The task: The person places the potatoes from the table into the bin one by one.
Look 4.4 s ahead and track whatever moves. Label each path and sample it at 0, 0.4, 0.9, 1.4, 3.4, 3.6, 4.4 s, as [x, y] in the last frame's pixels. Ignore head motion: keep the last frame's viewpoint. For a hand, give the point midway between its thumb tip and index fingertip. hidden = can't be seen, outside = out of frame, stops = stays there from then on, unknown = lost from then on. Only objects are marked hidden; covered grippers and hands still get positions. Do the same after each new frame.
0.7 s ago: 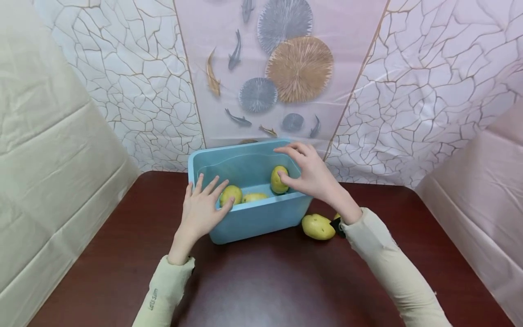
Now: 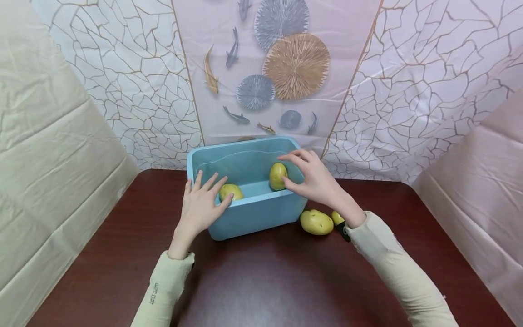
right hand: [286, 169] [290, 174] [296, 181] [302, 190] [312, 215] [314, 218] [315, 222]

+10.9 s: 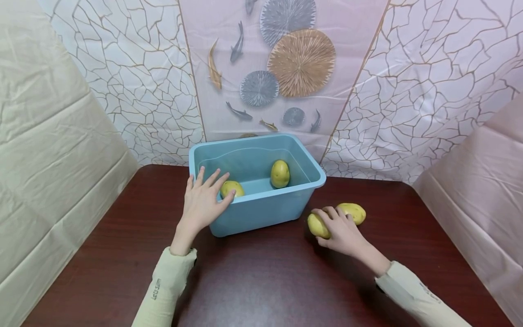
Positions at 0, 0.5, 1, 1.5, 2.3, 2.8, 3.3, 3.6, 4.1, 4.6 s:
yellow potato: [320, 225] [320, 226] [320, 224] [321, 221] [320, 217] [320, 215] [321, 213] [322, 212] [322, 210] [321, 206]
right hand: [318, 223] [318, 223] [317, 222] [318, 219] [316, 215] [316, 212] [318, 211] [317, 209] [317, 207] [317, 204]

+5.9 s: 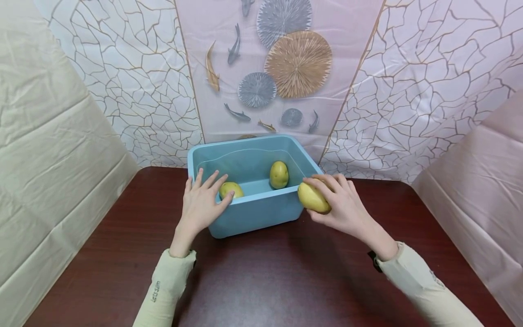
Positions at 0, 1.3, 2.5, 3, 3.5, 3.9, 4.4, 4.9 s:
yellow potato: [315, 197] [302, 186] [288, 176] [285, 171] [279, 164] hidden hidden hidden
right hand: [311, 195] [299, 187] [287, 174] [281, 169] [275, 163] [274, 154] [276, 157] [279, 163]

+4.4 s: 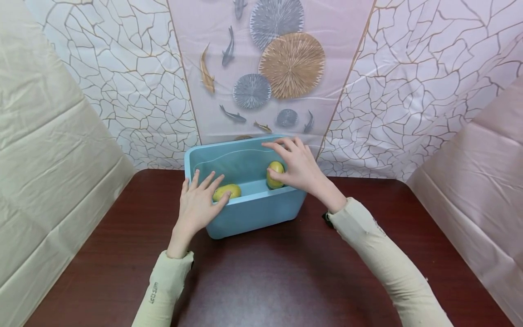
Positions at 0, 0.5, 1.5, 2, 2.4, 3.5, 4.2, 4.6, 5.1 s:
right hand: [270, 157] [274, 163] [293, 175] [303, 183] [312, 190] [333, 204] stops

